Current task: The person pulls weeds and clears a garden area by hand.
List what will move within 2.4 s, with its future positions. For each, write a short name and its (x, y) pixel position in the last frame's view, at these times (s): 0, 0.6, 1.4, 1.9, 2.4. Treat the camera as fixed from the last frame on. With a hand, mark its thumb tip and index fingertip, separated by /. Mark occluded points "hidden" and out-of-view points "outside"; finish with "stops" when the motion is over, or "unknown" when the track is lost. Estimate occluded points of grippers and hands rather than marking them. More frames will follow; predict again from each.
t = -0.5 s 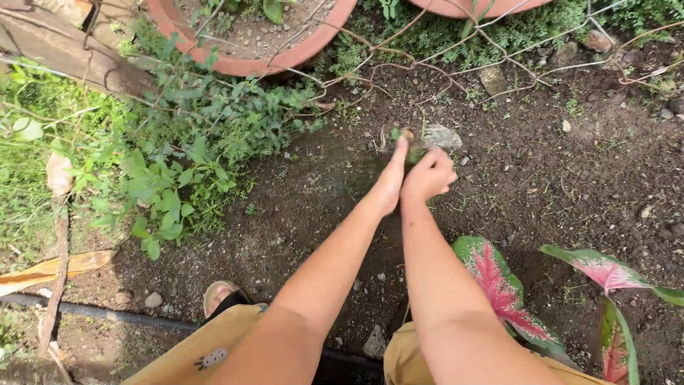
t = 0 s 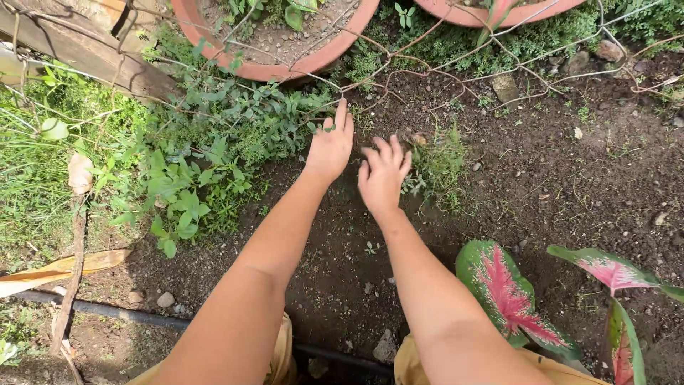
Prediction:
small leafy weed sprig: (358, 64) (358, 64) (350, 60) (337, 72) (356, 159)
left hand: (343, 139)/(345, 116) (327, 103)/(323, 107) (355, 92)/(361, 56) (342, 91)/(342, 88) (387, 169)/(384, 159)
right hand: (369, 161)/(368, 149) (358, 182)/(361, 154) (357, 176)/(362, 152) (358, 179)/(363, 154) (411, 146)/(409, 137)

